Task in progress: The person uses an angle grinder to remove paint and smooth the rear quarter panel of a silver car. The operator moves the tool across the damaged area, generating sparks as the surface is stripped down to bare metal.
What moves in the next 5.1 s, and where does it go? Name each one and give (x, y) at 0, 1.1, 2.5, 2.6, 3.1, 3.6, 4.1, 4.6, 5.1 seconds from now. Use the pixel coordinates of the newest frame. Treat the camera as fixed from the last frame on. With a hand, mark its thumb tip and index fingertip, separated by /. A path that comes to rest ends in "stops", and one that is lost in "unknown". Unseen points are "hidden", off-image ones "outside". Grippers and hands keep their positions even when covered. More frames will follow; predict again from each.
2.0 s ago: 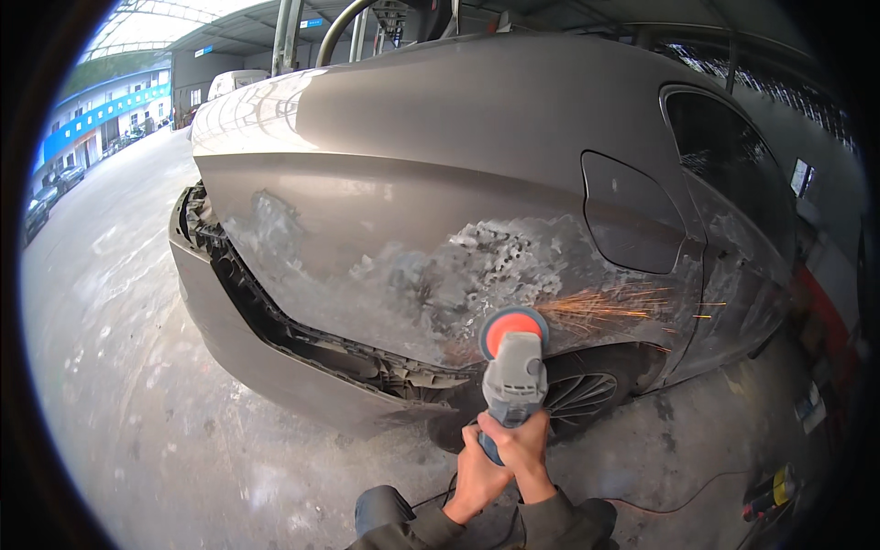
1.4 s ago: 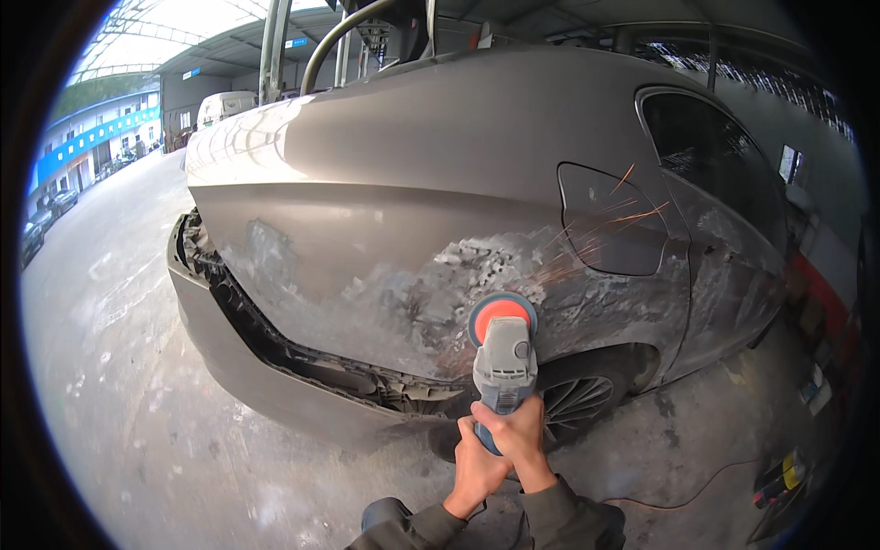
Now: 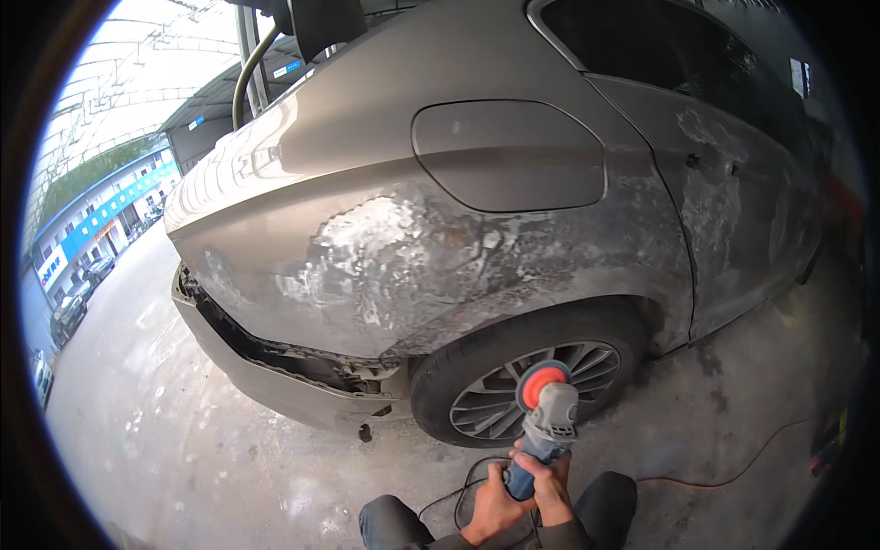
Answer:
angle grinder with orange disc: (546, 421) (483, 363) (527, 351) (532, 362) (530, 345) (526, 351) (513, 358) (479, 359) (448, 379)
left hand: (543, 494)/(505, 466) (504, 425)/(468, 400) (535, 423)/(498, 392) (539, 427)/(505, 398) (540, 418)/(504, 387) (535, 421)/(500, 391) (527, 423)/(492, 395) (499, 428)/(465, 399) (484, 438)/(446, 408)
right hand: (518, 456)/(527, 438) (466, 405)/(479, 378) (504, 394)/(514, 376) (513, 393)/(523, 377) (512, 386)/(525, 366) (502, 393)/(518, 369) (492, 396)/(507, 373) (460, 405)/(474, 382) (439, 416)/(455, 390)

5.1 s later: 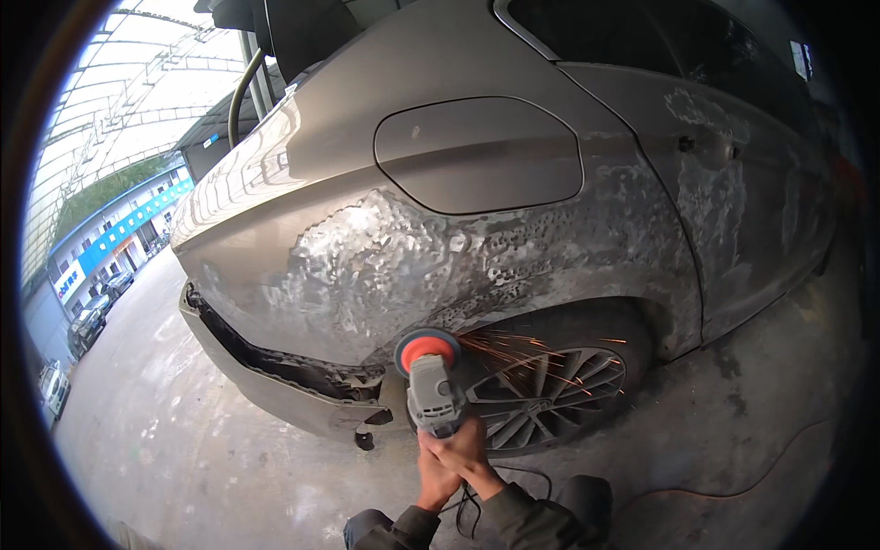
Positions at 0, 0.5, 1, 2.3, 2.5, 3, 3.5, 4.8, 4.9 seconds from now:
angle grinder with orange disc: (433, 389) (452, 378) (522, 360) (554, 349) (543, 350) (561, 353) (595, 389) (569, 333) (523, 343)
left hand: (472, 449)/(434, 418) (481, 447)/(444, 414) (515, 438)/(482, 407) (560, 424)/(526, 396) (551, 423)/(516, 398) (566, 425)/(528, 399) (600, 464)/(560, 441) (588, 421)/(540, 392) (572, 424)/(519, 397)
right hand: (421, 426)/(439, 400) (429, 426)/(448, 399) (483, 398)/(493, 386) (535, 386)/(543, 364) (526, 388)/(535, 366) (540, 389)/(545, 374) (576, 426)/(583, 409) (544, 382)/(547, 366) (515, 396)/(520, 374)

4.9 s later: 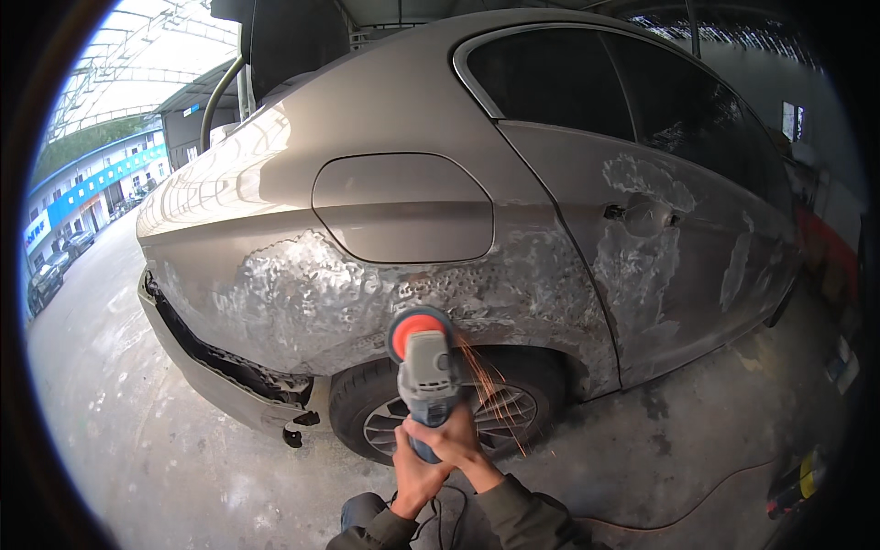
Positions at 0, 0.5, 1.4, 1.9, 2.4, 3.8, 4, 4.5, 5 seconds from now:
angle grinder with orange disc: (428, 374) (418, 369) (447, 364) (441, 352) (445, 350) (606, 422) (600, 418) (596, 399) (580, 406)
left hand: (465, 450)/(421, 419) (460, 447)/(421, 418) (470, 447)/(428, 416) (470, 438)/(427, 409) (488, 435)/(445, 405) (560, 499)/(545, 465) (556, 497)/(541, 464) (569, 477)/(553, 454) (577, 469)/(544, 449)
right hand: (414, 419)/(422, 401) (406, 417)/(418, 395) (418, 410)/(429, 392) (414, 398)/(425, 384) (434, 398)/(444, 383) (561, 462)/(573, 446) (560, 463)/(572, 446) (550, 449)/(557, 434) (547, 451)/(550, 434)

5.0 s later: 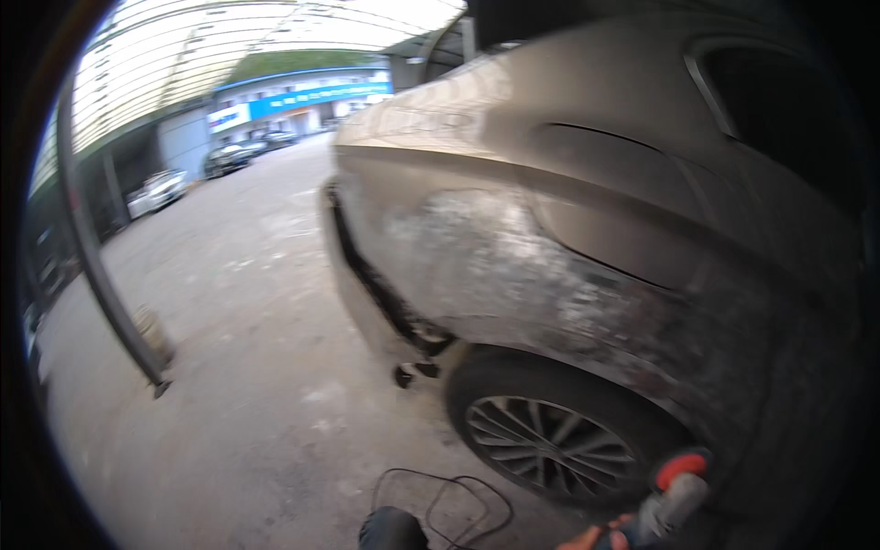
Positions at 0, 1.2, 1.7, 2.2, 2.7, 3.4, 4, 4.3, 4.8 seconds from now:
angle grinder with orange disc: (667, 503) (665, 423) (682, 396) (681, 407) (688, 408) (693, 395) (640, 412) (671, 445) (652, 428)
left hand: outside/(605, 524) (644, 515)/(622, 465) (662, 499)/(636, 452) (656, 506)/(634, 453) (661, 503)/(642, 448) (667, 495)/(646, 445) (623, 500)/(605, 456) (627, 517)/(619, 467) (615, 513)/(602, 460)
right hand: (606, 529)/(622, 514) (631, 469)/(650, 439) (646, 448)/(655, 428) (647, 453)/(660, 428) (655, 446)/(673, 415) (662, 441)/(675, 411) (618, 459)/(635, 433) (632, 475)/(641, 460) (611, 465)/(622, 458)

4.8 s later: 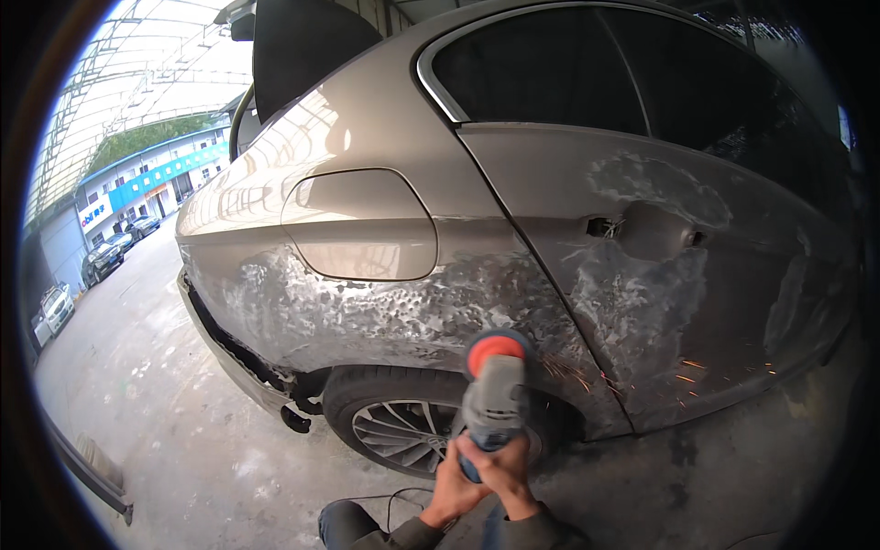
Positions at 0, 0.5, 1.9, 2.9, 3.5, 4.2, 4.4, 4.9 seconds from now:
angle grinder with orange disc: (495, 395) (484, 368) (516, 376) (514, 347) (499, 370) (528, 370) (471, 368) (463, 363)
left hand: (501, 476)/(466, 435) (512, 463)/(471, 428) (537, 468)/(500, 431) (541, 445)/(492, 414) (537, 460)/(488, 429) (543, 464)/(497, 427) (513, 459)/(467, 429) (492, 459)/(451, 424)
right hand: (462, 437)/(473, 428) (457, 415)/(470, 404) (482, 424)/(505, 397) (483, 395)/(492, 381) (474, 414)/(489, 393) (490, 411)/(500, 399) (447, 416)/(467, 391) (432, 413)/(444, 398)

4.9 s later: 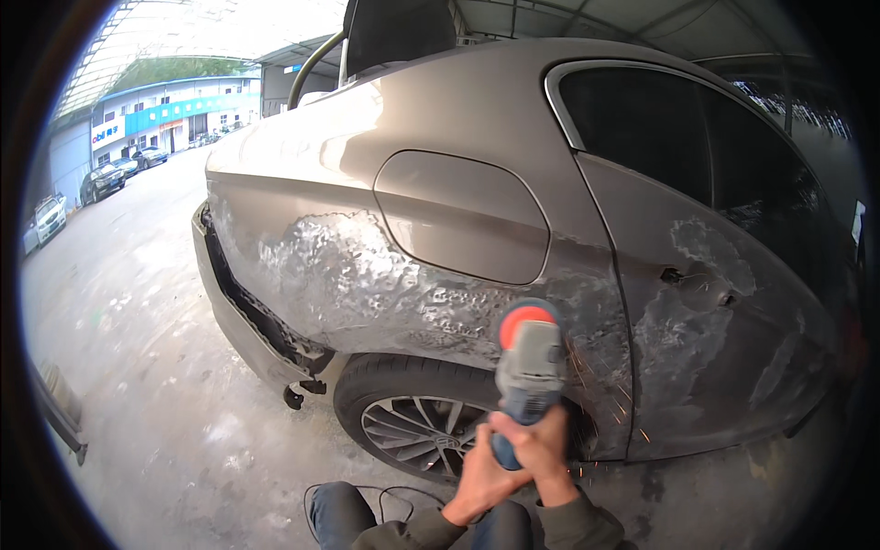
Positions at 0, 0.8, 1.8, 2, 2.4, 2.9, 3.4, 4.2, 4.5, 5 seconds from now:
angle grinder with orange disc: (529, 371) (465, 361) (508, 394) (497, 374) (508, 373) (506, 373) (459, 366) (509, 439) (466, 440) (436, 402)
left hand: (539, 464)/(499, 428) (480, 459)/(442, 423) (479, 492)/(461, 442) (487, 477)/(461, 432) (494, 474)/(469, 427) (488, 474)/(465, 426) (455, 466)/(431, 418) (468, 510)/(455, 464) (438, 500)/(421, 459) (418, 465)/(401, 425)
right hand: (497, 415)/(507, 402) (426, 407)/(443, 393) (457, 420)/(476, 414) (454, 411)/(470, 405) (461, 405)/(485, 393) (458, 403)/(480, 394) (414, 399)/(441, 388) (459, 458)/(475, 449) (425, 458)/(443, 444) (397, 422)/(411, 414)

